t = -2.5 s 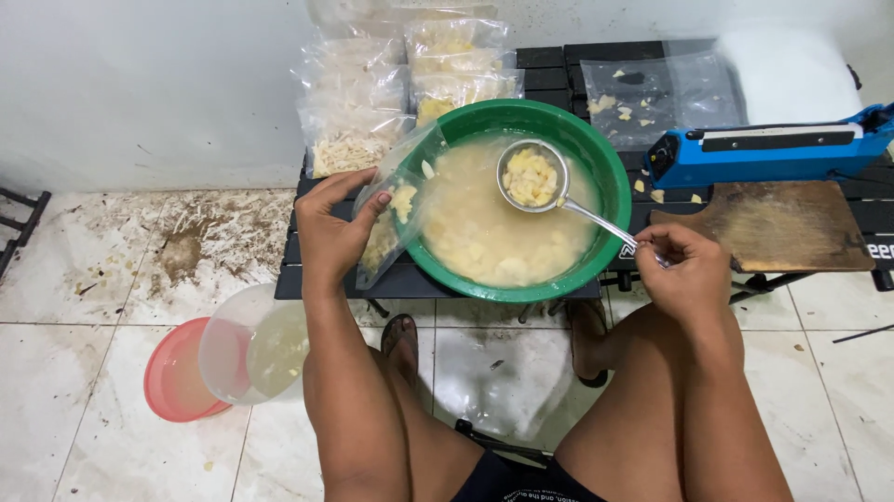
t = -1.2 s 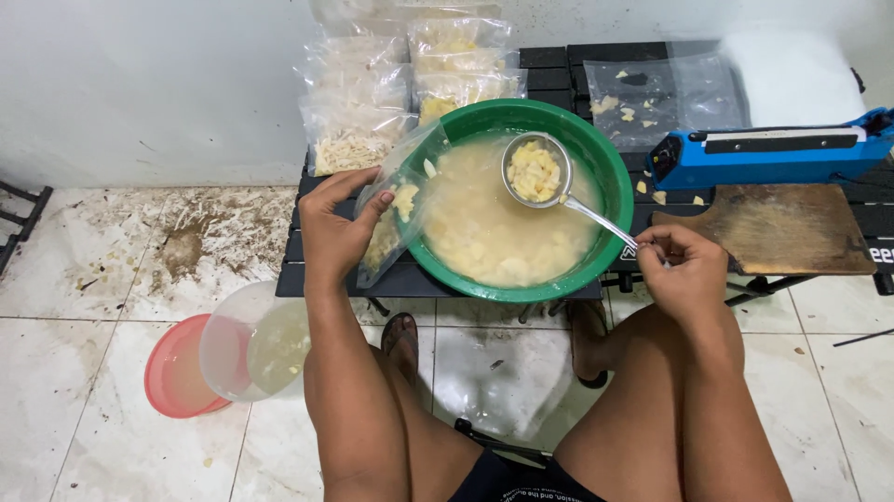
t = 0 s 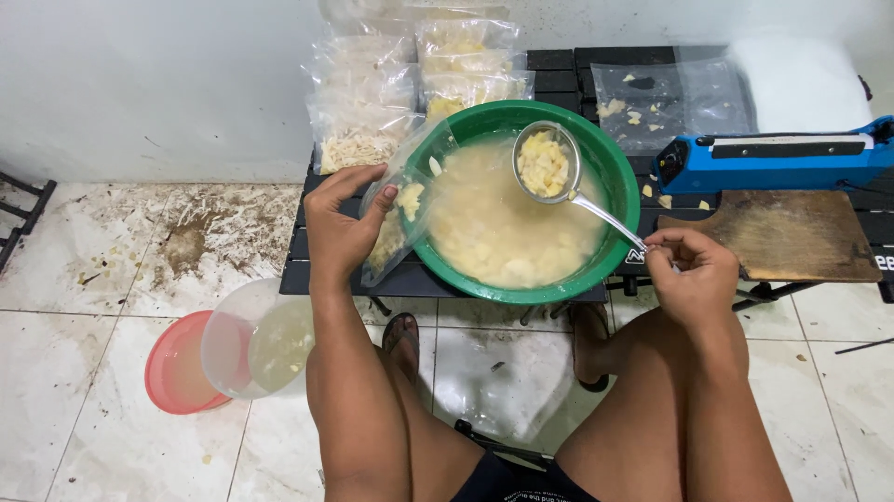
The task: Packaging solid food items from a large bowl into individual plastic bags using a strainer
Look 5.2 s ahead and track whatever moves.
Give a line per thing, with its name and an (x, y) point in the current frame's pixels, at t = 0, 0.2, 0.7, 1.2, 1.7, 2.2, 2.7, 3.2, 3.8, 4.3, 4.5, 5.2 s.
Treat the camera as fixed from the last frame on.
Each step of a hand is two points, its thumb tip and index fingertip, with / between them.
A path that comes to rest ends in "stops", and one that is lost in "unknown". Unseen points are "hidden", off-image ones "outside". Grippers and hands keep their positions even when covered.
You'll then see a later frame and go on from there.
metal strainer with long handle: (567, 188) (564, 193) (564, 197) (563, 198) (565, 196) (524, 150) (452, 175) (427, 186) (424, 179) (417, 190) (422, 195) (432, 199)
clear plastic bag partly filled with food slices: (402, 204) (403, 203) (403, 203) (403, 203) (403, 203) (397, 205) (378, 217) (378, 218) (368, 214) (376, 208) (377, 209) (389, 199)
left hand: (394, 185)/(389, 171) (394, 185)/(387, 169) (388, 181)/(386, 168) (390, 180)/(388, 166) (392, 181)/(389, 168) (391, 180)/(387, 165) (380, 177)/(377, 160) (363, 166)/(364, 152) (352, 165)/(363, 156) (373, 174)/(370, 156) (378, 172)/(379, 154) (403, 177)/(401, 162)
right hand: (657, 251)/(645, 243) (655, 250)/(644, 243) (656, 253)/(644, 244) (652, 254)/(642, 247) (655, 254)/(643, 245) (633, 195)/(628, 183) (567, 179)/(559, 164) (531, 196)/(518, 184) (530, 184)/(513, 186) (502, 181)/(492, 183) (504, 188)/(502, 192) (505, 200)/(507, 205)

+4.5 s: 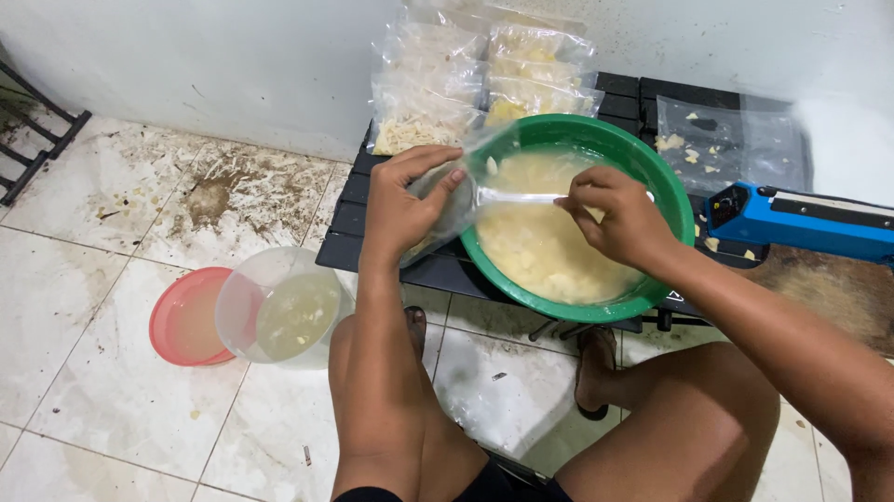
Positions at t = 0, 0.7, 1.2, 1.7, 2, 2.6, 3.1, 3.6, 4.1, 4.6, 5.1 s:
metal strainer with long handle: (483, 197) (491, 202) (522, 179) (607, 172) (644, 183) (597, 212) (577, 245) (592, 229) (597, 226) (593, 230) (593, 233)
clear plastic bag partly filled with food slices: (450, 202) (462, 194) (453, 203) (462, 196) stops
left hand: (459, 165)/(464, 149) (480, 175)/(482, 160) (458, 159)/(464, 154) (465, 167)/(467, 156) (468, 167)/(470, 159) stops
right hand: (568, 205)/(566, 208) (564, 216)/(566, 221) (612, 223)/(612, 219) (701, 253)/(700, 245) (742, 261)/(734, 243) (669, 259)/(662, 245) (663, 271)/(654, 268) (678, 264)/(670, 256) stops

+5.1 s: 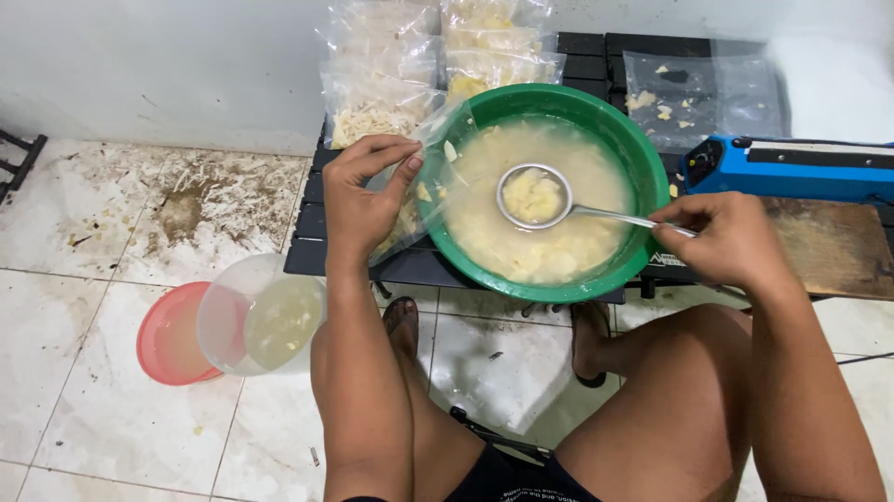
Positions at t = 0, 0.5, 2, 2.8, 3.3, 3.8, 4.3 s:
metal strainer with long handle: (564, 206) (566, 207) (585, 173) (580, 190) (581, 190) (583, 183) (585, 181)
right hand: (659, 230)/(649, 224) (657, 230)/(647, 223) (675, 233)/(669, 228) stops

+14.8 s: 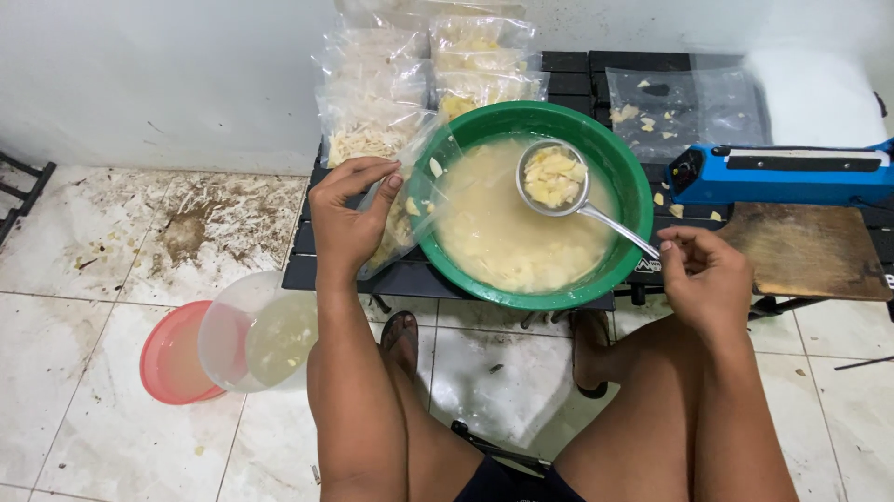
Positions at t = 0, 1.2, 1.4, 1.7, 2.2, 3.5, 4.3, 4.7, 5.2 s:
metal strainer with long handle: (576, 202) (496, 162) (466, 174) (440, 180) (441, 188) (470, 168) (473, 166) (473, 178) (458, 166)
clear plastic bag partly filled with food slices: (411, 198) (400, 205) (396, 210) (393, 211) (397, 204) (397, 208) (399, 208) (399, 207) (387, 209)
left hand: (400, 175)/(400, 165) (396, 174)/(396, 162) (394, 174)/(390, 156) (387, 164)/(386, 146) (389, 164)/(396, 156) (392, 167)/(398, 158) (389, 166)/(395, 157) (392, 169)/(399, 160) (380, 167)/(387, 159)
right hand: (669, 244)/(661, 236) (597, 190)/(600, 183) (563, 186)/(566, 180) (543, 191)/(537, 183) (523, 190)/(515, 195) (579, 193)/(562, 183) (589, 188)/(572, 172) (588, 180)/(566, 172) (575, 169)/(551, 161)

